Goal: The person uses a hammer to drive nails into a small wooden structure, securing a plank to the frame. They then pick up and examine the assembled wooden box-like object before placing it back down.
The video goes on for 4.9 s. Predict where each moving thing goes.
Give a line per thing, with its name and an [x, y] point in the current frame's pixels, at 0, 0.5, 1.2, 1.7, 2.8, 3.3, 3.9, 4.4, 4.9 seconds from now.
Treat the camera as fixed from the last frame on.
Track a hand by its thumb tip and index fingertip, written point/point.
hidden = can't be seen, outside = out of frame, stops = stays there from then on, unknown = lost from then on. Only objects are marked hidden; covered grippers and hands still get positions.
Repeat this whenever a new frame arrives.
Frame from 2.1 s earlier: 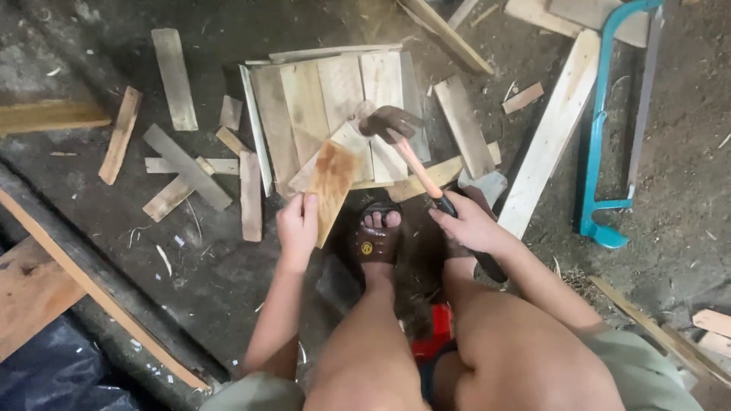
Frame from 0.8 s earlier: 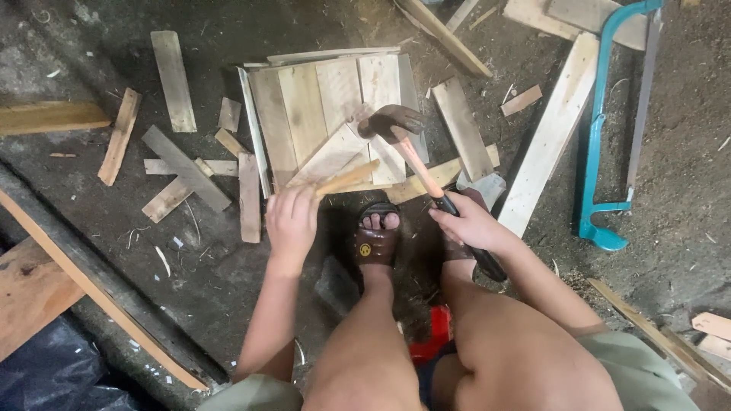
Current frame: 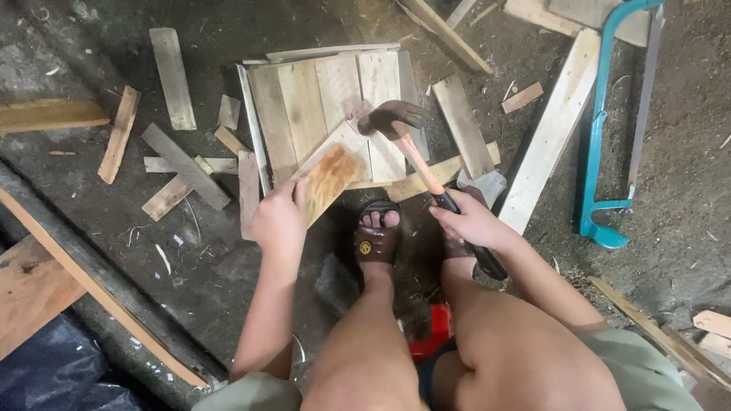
short orange-brown plank: [323, 186] [326, 183] [330, 178] [333, 185] [354, 168] stops
claw hammer: [432, 183] [432, 182] [434, 182] [433, 187] [436, 163] [433, 166] [436, 161] [448, 144] [445, 124]
left hand: [306, 179]/[297, 189] [315, 171]/[301, 186] [317, 168]/[305, 182] [320, 184]/[305, 192] [357, 181]/[346, 188] [353, 179]/[341, 185] stops
right hand: [436, 212]/[435, 213] [437, 211]/[436, 212] [438, 210]/[436, 209] [447, 203]/[445, 202] [440, 192]/[461, 179] [441, 197]/[458, 177] [448, 193]/[461, 163] [466, 174]/[476, 143] [471, 147]/[480, 124]

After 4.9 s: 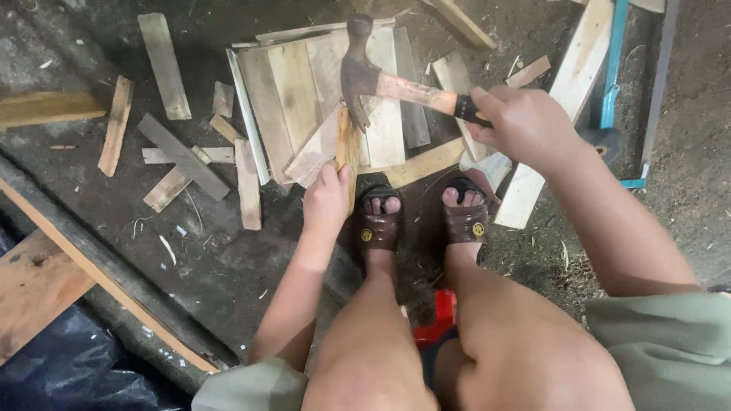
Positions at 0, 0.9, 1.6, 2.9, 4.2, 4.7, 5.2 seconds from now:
short orange-brown plank: [346, 154] [347, 161] [343, 157] [343, 187] [332, 189] [336, 181] [334, 180]
claw hammer: [443, 102] [444, 78] [451, 89] [461, 187] [452, 191] [452, 191] [462, 180]
left hand: [348, 166]/[335, 167] [342, 172]/[331, 167] [335, 169]/[321, 166] [347, 212]/[326, 154] [325, 210]/[324, 157] [325, 203]/[323, 150] [341, 209]/[322, 157]
right hand: [471, 124]/[480, 99] [488, 90]/[498, 86] [489, 111]/[498, 99] [480, 213]/[476, 189] [476, 212]/[463, 202] [473, 212]/[467, 207] [475, 204]/[477, 185]

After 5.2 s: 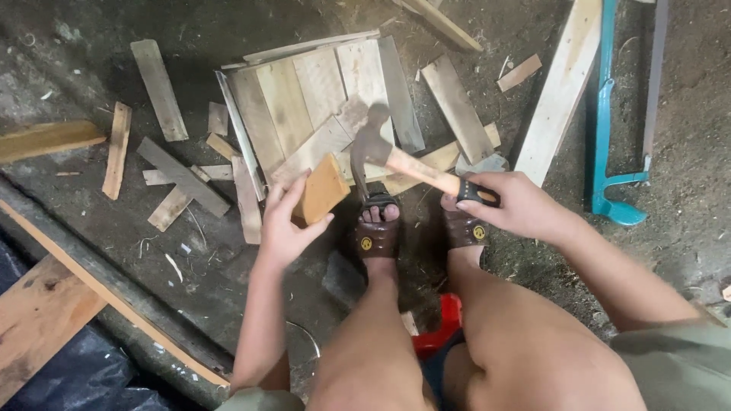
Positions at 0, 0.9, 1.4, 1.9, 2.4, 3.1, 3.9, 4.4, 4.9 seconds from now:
short orange-brown plank: [322, 191] [327, 206] [325, 205] [322, 205] [311, 194] [276, 182] [282, 141] [294, 123] [294, 123]
claw hammer: [448, 183] [427, 170] [410, 174] [407, 175] [408, 167] [438, 156] [464, 145] stops
left hand: [331, 218]/[309, 169] [326, 204]/[345, 206] [319, 196]/[340, 200] [313, 193]/[336, 197] [296, 180]/[326, 177] [283, 181]/[284, 179] [349, 145]/[330, 132] [338, 148]/[335, 150] outside
right hand: [461, 206]/[464, 187] [442, 198]/[454, 169] [430, 206]/[441, 180] [422, 208]/[437, 183] [413, 198]/[433, 178] [436, 187]/[443, 173] [455, 180]/[471, 164] [461, 174]/[476, 157] [464, 170]/[477, 156]

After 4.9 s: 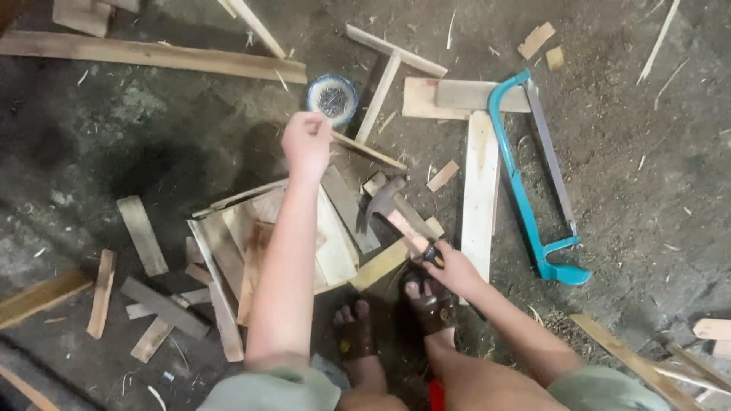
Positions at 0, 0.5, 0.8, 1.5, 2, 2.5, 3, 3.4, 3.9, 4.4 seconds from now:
short orange-brown plank: [252, 272] [252, 272] [246, 273] [265, 318] [243, 308] [241, 297] [242, 318] [255, 322] [227, 321] [251, 312]
short pale plank with stained end: [316, 240] [316, 240] [316, 240] [316, 240] [316, 240] [316, 240] [316, 240] [300, 251] [314, 243] [310, 245]
left hand: [328, 124]/[323, 120] [254, 180]/[247, 178] [280, 286]/[235, 267] [278, 317]/[245, 299] [245, 306]/[256, 297] [231, 297]/[257, 282] [239, 315]/[259, 296] [250, 322]/[261, 307] [226, 326]/[235, 317] [245, 322]/[247, 311]
right hand: [425, 266]/[435, 251] [424, 265]/[435, 252] [427, 268]/[438, 253] [439, 271]/[450, 253] [441, 274]/[451, 258] [451, 267]/[461, 252] [342, 269]/[326, 247] [319, 259]/[294, 238] [357, 264]/[345, 221] [357, 266]/[349, 237]

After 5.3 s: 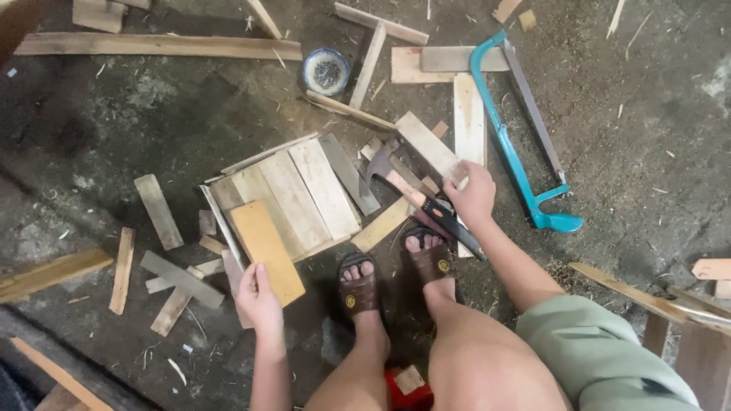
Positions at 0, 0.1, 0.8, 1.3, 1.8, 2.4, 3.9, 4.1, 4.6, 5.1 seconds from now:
short orange-brown plank: [267, 253] [269, 251] [267, 257] [262, 255] [196, 266] [207, 215] [166, 249] [159, 249] [127, 250] [203, 290]
H-shaped wooden frame: [369, 66] [369, 66] [362, 69] [370, 43] [284, 156] [290, 173] [277, 207] [280, 205] [274, 223] [288, 213]
left hand: [259, 267]/[257, 262] [260, 266]/[259, 260] [253, 271]/[258, 267] [248, 270]/[255, 264] [186, 291]/[197, 282] [193, 243]/[206, 235] [176, 275]/[180, 248] [173, 271]/[183, 247] [154, 270]/[165, 257] [197, 312]/[214, 313]
right hand: [446, 182]/[461, 163] [447, 183]/[462, 163] [361, 140]/[363, 117] [383, 110]/[380, 100] [316, 226]/[315, 221] [320, 231]/[319, 227] [341, 153]/[337, 143] [322, 159]/[319, 148] [342, 188]/[335, 187] [322, 198]/[342, 188]

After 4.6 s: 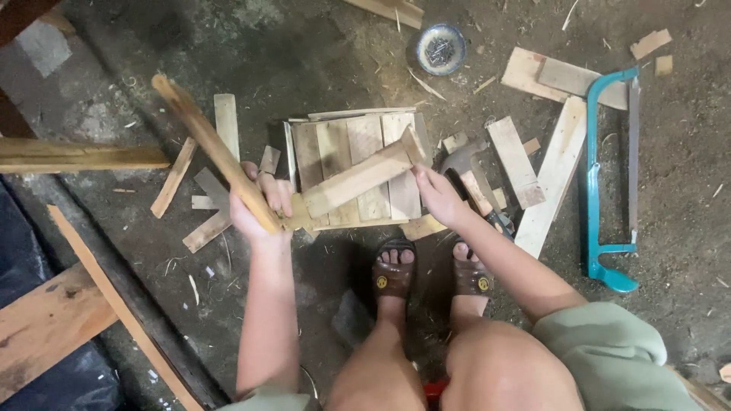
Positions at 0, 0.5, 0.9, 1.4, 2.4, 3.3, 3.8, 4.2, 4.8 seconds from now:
short orange-brown plank: [217, 154] [271, 219] [314, 234] [341, 263] [329, 276] [306, 248] [303, 245] [312, 250] [318, 252]
left hand: [233, 183]/[246, 174] [260, 238]/[273, 245] [311, 257]/[317, 260] [352, 289]/[342, 273] [332, 300]/[323, 273] [298, 261]/[305, 251] [290, 256]/[298, 247] [306, 262]/[313, 254] [318, 261]/[321, 260]
right hand: [422, 172]/[411, 169] [399, 175]/[417, 172] [399, 177]/[418, 172] [399, 178]/[419, 179] [399, 177]/[419, 172] [404, 174]/[410, 167] [410, 173]/[411, 174] [413, 178]/[420, 186] [393, 255]/[400, 227]

